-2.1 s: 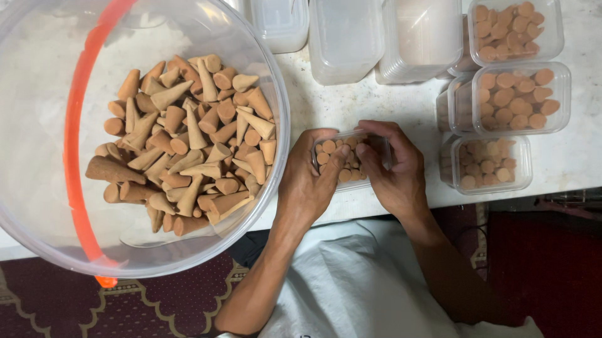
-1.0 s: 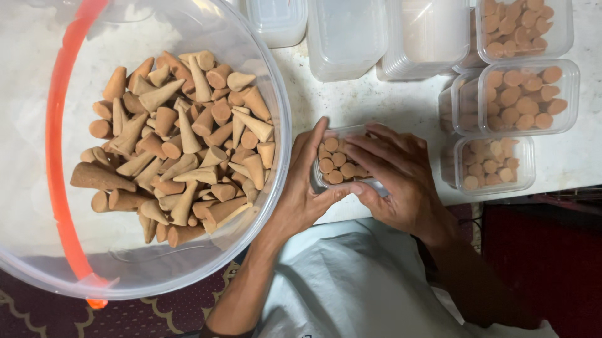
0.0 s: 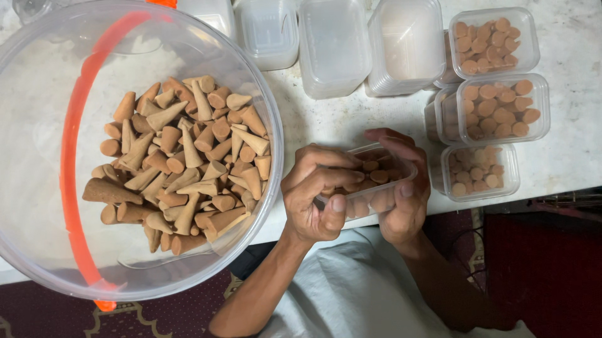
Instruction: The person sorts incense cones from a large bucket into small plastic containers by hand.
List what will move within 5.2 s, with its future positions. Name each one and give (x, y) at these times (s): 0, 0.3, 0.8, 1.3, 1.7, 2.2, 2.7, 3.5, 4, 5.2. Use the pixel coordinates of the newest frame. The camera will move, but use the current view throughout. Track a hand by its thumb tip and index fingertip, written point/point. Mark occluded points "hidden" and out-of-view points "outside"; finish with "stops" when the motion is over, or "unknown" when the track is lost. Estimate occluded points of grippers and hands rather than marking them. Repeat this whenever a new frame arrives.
small clear plastic container of incense cones: (367, 182) (367, 183) (353, 180) (356, 171) (349, 179) (347, 175) (337, 167) (328, 179) stops
left hand: (342, 197)/(361, 183) (353, 208)/(345, 141) (360, 206)/(324, 125) (359, 188)/(324, 121) (341, 166)/(344, 153) (338, 160)/(334, 142) (331, 157)/(315, 129) (1, 223)/(28, 143) (42, 154)/(67, 107) (79, 158)/(90, 154)
right hand: (409, 181)/(385, 142) (402, 190)/(385, 145) (362, 209)/(353, 165) (378, 168)/(379, 135) (368, 168)/(379, 136) (372, 167)/(375, 133) (378, 154)/(380, 122) (184, 165)/(147, 164) (199, 122)/(184, 122) (141, 129)/(129, 143)

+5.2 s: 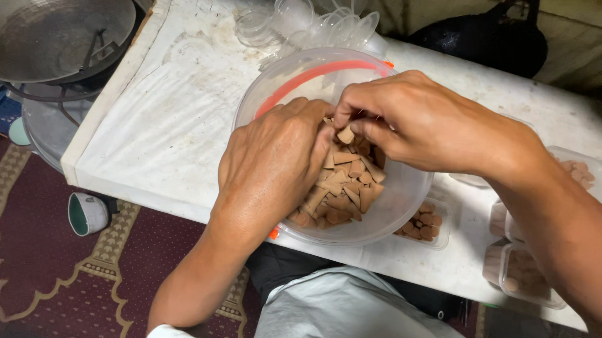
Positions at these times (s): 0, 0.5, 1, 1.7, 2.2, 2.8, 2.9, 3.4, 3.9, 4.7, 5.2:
small clear plastic container of incense cones: (420, 222) (420, 222) (420, 222) (440, 221) (440, 219) (441, 221) (441, 221) (440, 221) (435, 216) (435, 224) (451, 214)
tan incense cone: (345, 135) (351, 146) (486, 178) (462, 219) hidden hidden hidden hidden hidden hidden hidden
left hand: (328, 129)/(323, 129) (355, 154)/(314, 170) (474, 211)/(474, 187) (444, 251)/(450, 215) (447, 250)/(442, 215) (447, 250)/(448, 204) (449, 250)/(450, 203) (447, 249)/(450, 199) (434, 205)/(437, 175) (428, 249)/(437, 189) (451, 243)/(445, 177)
right hand: (364, 128)/(348, 133) (359, 167)/(351, 142) (472, 184)/(483, 165) (466, 222)/(474, 214) (454, 218)/(453, 207) (453, 219)/(446, 207) (452, 220)/(447, 206) (449, 219)/(446, 208) (449, 209)/(451, 190) (455, 214)/(457, 193) (490, 221)/(466, 191)

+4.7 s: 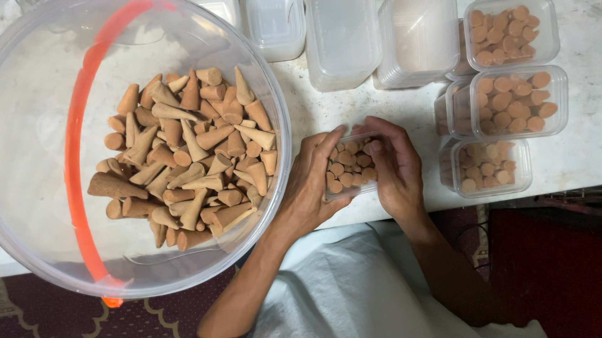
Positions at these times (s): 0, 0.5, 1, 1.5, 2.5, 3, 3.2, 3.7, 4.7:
small clear plastic container of incense cones: (356, 166) (351, 161) (375, 158) (379, 151) (369, 152) (376, 152) (374, 155) (368, 159) (361, 157)
left hand: (359, 195)/(341, 127) (363, 193)/(330, 116) (388, 200)/(376, 136) (394, 212)/(341, 103) (357, 151)/(349, 113) (365, 164)/(359, 115) (340, 164)/(356, 119) (333, 164)/(344, 118) (350, 147)/(345, 122)
right hand: (375, 145)/(371, 118) (391, 156)/(366, 121) (433, 136)/(384, 110) (412, 126)/(411, 91) (414, 129)/(396, 95) (390, 157)/(410, 94) (373, 161)/(406, 97) (360, 154)/(394, 107) (393, 142)/(387, 106)

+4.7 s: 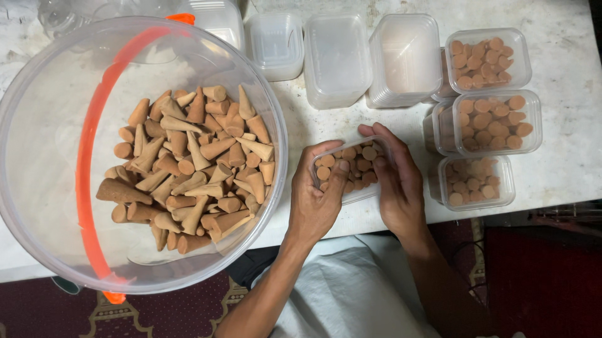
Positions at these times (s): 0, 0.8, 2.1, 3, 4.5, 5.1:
small clear plastic container of incense cones: (352, 171) (355, 172) (301, 209) (301, 209) (357, 170) (357, 173)
slender tan incense cone: hidden hidden hidden (95, 160) (402, 169) (391, 169)
left hand: (341, 161)/(337, 139) (320, 159)/(328, 139) (58, 169)/(55, 110) (18, 167)/(27, 120) (327, 178)/(327, 158) (343, 184)/(335, 154)
right hand: (381, 158)/(375, 124) (384, 158)/(382, 130) (197, 149)/(192, 152) (91, 157)/(141, 153) (409, 179)/(407, 163) (399, 172)/(398, 162)

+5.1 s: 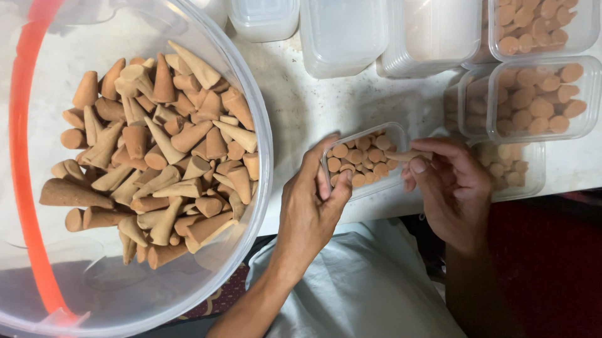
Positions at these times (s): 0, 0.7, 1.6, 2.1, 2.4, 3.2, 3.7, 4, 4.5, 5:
small clear plastic container of incense cones: (365, 161) (360, 157) (357, 154) (356, 154) (356, 153) (358, 152) (358, 148) (366, 138) stops
slender tan incense cone: (406, 156) (413, 167) (395, 166) (387, 131) stops
left hand: (347, 176)/(339, 138) (345, 167)/(330, 137) (342, 168)/(326, 137) (343, 168)/(327, 136) (340, 166)/(326, 135) (337, 161)/(316, 123) (350, 149)/(341, 112) (377, 191)/(389, 143) outside/(236, 332) outside/(15, 187)
right hand: (415, 160)/(415, 148) (408, 167)/(415, 162) (405, 177)/(395, 167) (395, 138)/(390, 128) (391, 135)/(387, 123) (406, 138)/(397, 126) (420, 138)/(401, 128) (419, 155)/(416, 159) (309, 211)/(306, 218) (36, 249)/(41, 225)

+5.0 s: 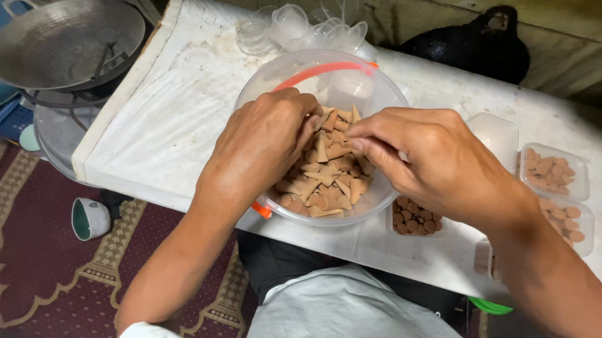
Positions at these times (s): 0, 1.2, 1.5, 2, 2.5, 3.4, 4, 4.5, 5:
small clear plastic container of incense cones: (417, 215) (417, 215) (417, 215) (417, 215) (417, 215) (411, 221) (407, 226) stops
pale beige incense cone: hidden (340, 127) (369, 127) (412, 139) (505, 155) (493, 214) (449, 222) (446, 222) (450, 228)
left hand: (311, 115)/(304, 130) (317, 107)/(325, 97) (361, 127)/(371, 117) (401, 141)/(388, 154) (481, 171)/(499, 144) (449, 198)/(455, 183) (439, 220)/(442, 192) (436, 215)/(439, 190) (426, 205)/(438, 187)
right hand: (359, 146)/(351, 141) (340, 138)/(327, 114) (363, 144)/(367, 110) (418, 147)/(424, 127) (508, 162)/(513, 151) (500, 221)/(517, 208) (452, 235)/(453, 221) (450, 237)/(446, 225) (448, 234)/(451, 225)

